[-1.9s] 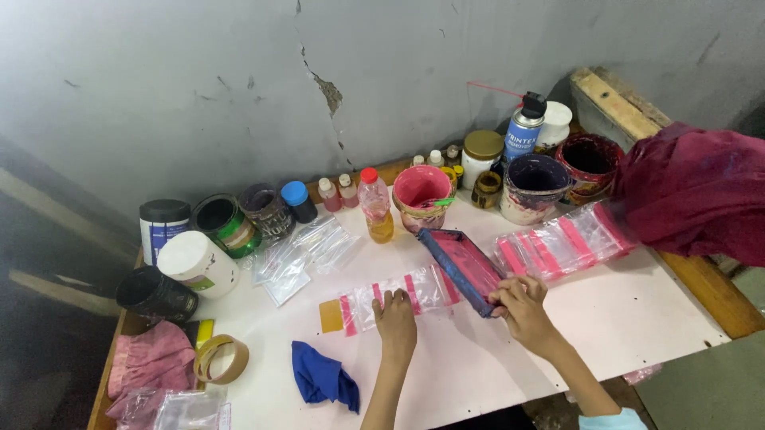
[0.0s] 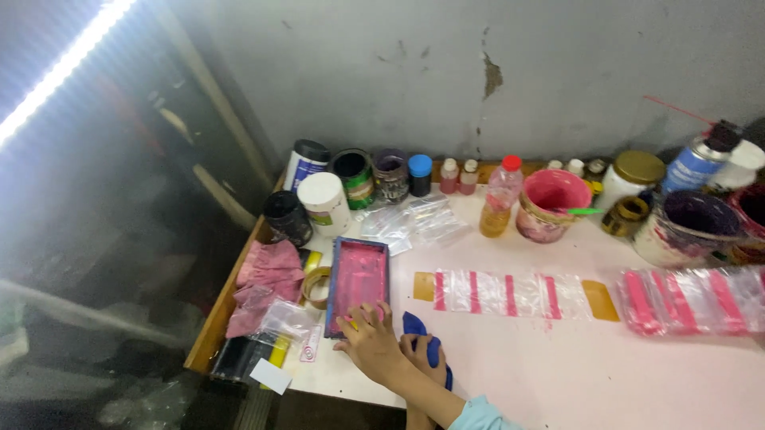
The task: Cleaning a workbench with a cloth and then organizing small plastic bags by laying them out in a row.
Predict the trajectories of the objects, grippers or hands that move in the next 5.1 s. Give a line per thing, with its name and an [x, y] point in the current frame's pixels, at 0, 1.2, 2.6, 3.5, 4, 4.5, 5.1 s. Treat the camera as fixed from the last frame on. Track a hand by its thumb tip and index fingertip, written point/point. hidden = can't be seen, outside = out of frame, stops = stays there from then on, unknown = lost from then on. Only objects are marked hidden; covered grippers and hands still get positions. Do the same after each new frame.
blue cloth: hidden [528, 306] [540, 324] [545, 351] [554, 360] [540, 349] [564, 342]
right hand: [337, 347]/[342, 319] [520, 314]/[518, 298] [540, 333]/[520, 324] [534, 353]/[528, 326] [540, 360]/[534, 335] [520, 343]/[523, 323] [546, 336]/[551, 318]

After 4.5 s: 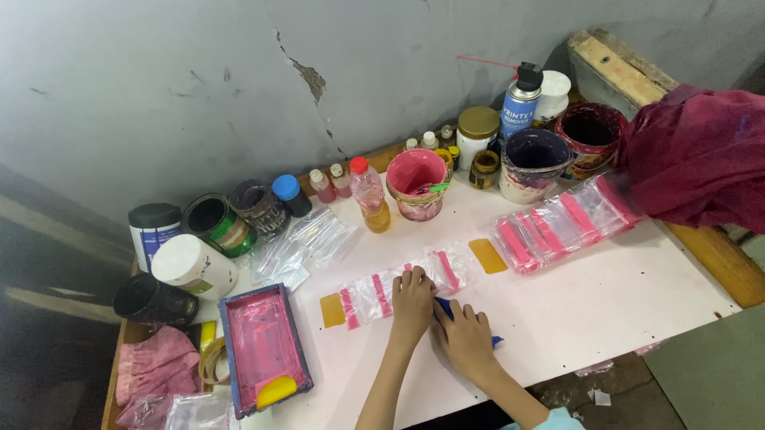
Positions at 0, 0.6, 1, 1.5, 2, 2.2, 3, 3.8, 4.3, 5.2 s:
blue cloth: [458, 319] [475, 303] [493, 295] [519, 298] [526, 303] [525, 303] [500, 289] [494, 273] [498, 275] [501, 285]
left hand: [429, 286]/[427, 289] [431, 289]/[427, 289] [429, 292]/[426, 291] [473, 303]/[474, 278] [478, 306]/[482, 276] [472, 295]/[479, 269] [456, 242]/[454, 242] [464, 250]/[460, 243] stops
right hand: [438, 324]/[435, 303] [457, 306]/[457, 287] [478, 297]/[478, 279] [502, 301]/[503, 278] [507, 310]/[512, 284] [510, 309]/[510, 284] [495, 298]/[478, 277] [487, 277]/[462, 275] [490, 283]/[472, 285] [502, 291]/[479, 294]

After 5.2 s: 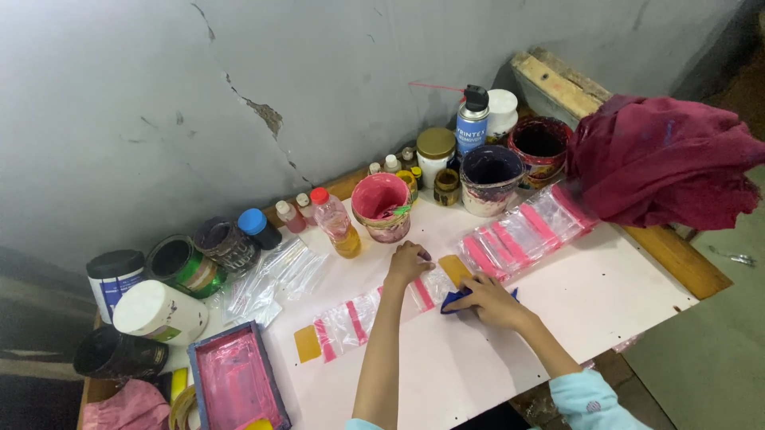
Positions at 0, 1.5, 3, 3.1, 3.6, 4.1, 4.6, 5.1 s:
blue cloth: [470, 299] [421, 263] [408, 249] [408, 250] [408, 248] [411, 242] [416, 248] [405, 257]
left hand: [432, 265]/[429, 259] [420, 335]/[413, 312] [431, 337]/[418, 313] stops
right hand: [471, 304]/[449, 309] [415, 293]/[405, 299] [399, 272]/[387, 278] [400, 275]/[391, 280] [407, 275]/[398, 280] [400, 270]/[392, 269] [404, 277]/[401, 272] [395, 276]/[381, 272]

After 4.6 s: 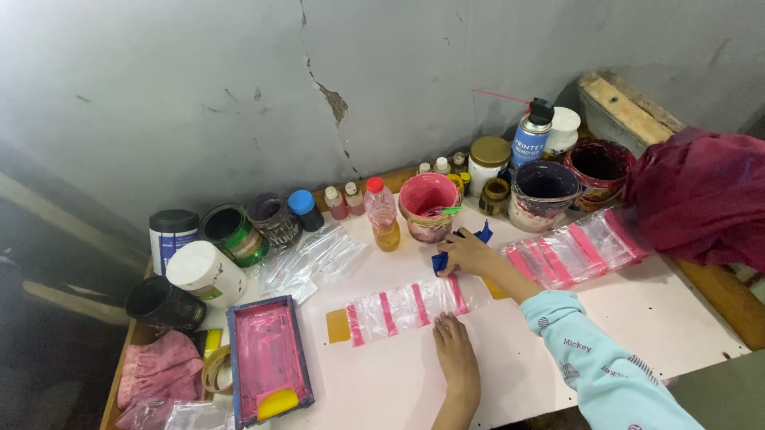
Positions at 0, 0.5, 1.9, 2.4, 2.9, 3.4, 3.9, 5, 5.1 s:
blue cloth: [460, 248] [449, 255] [462, 251] [380, 270] [416, 263] [467, 249] [416, 266] [419, 287] [419, 284]
left hand: [458, 340]/[449, 316] [458, 338]/[449, 315] [462, 341]/[452, 315] [467, 337]/[456, 313] [464, 336]/[455, 314] [463, 342]/[453, 317] [467, 345]/[457, 317] [418, 348]/[414, 326] [418, 346]/[414, 326]
right hand: [445, 275]/[441, 270] [437, 272]/[422, 267] [459, 263]/[440, 271] [363, 295]/[366, 269] [402, 285]/[402, 259] [467, 263]/[447, 268] [409, 282]/[393, 280] [406, 308]/[405, 310] [404, 308]/[410, 303]

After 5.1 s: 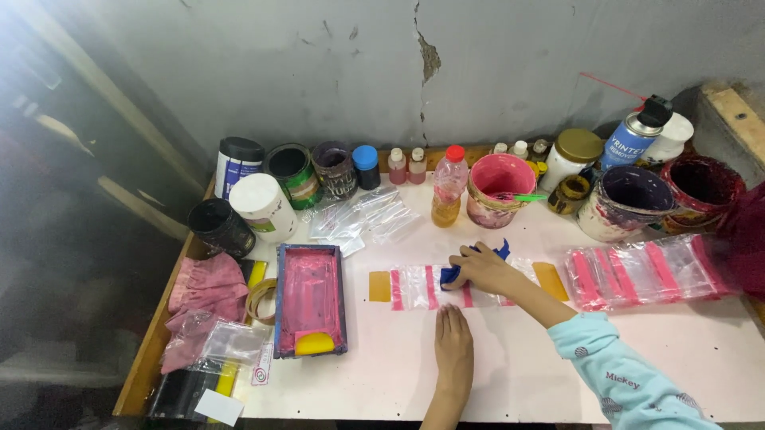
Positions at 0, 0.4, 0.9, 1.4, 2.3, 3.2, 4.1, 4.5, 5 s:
blue cloth: [470, 268] [471, 249] [472, 256] [479, 284] [500, 268] [496, 270] [500, 287] [498, 275] [502, 282]
left hand: [452, 327]/[453, 307] [452, 326]/[453, 307] [445, 335]/[451, 303] [435, 277]/[449, 267] [449, 274]/[447, 271] [446, 285]/[445, 278] [448, 279]/[444, 277] [452, 298]/[449, 273] [452, 298]/[450, 273]
right hand: [450, 287]/[456, 284] [454, 268]/[443, 268] [480, 265]/[456, 264] [470, 287]/[463, 280] [469, 273]/[465, 277] [467, 279]/[463, 281] [464, 299]/[462, 300] [468, 285]/[463, 281] [473, 296]/[464, 299]

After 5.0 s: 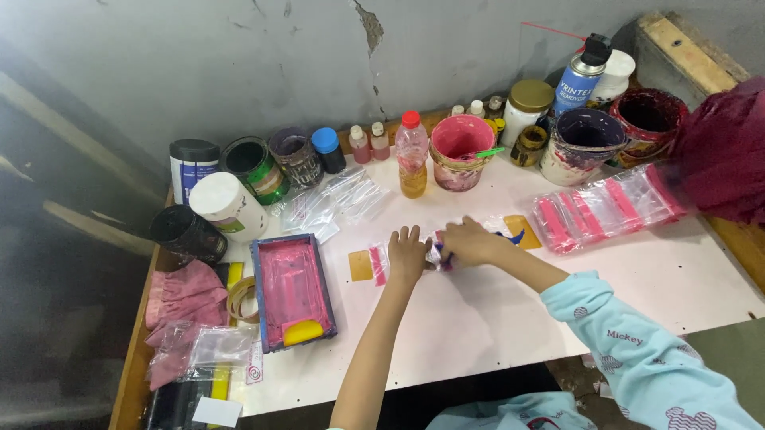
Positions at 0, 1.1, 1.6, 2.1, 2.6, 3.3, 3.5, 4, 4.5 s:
blue cloth: [479, 241] [467, 227] [458, 215] [450, 207] [518, 272] [522, 268] [515, 264] [504, 252] [508, 251]
left hand: [435, 266]/[429, 243] [429, 281]/[431, 259] [431, 305]/[436, 275] [428, 306]/[433, 273] [446, 266]/[464, 241] [451, 248]/[463, 241] stops
right hand: [454, 260]/[446, 264] [443, 243]/[437, 249] [428, 244]/[425, 225] [453, 217]/[439, 221] [481, 258]/[475, 255] [481, 262]/[479, 257] [483, 261]/[478, 255] [486, 258]/[489, 261] [496, 255]/[490, 261]

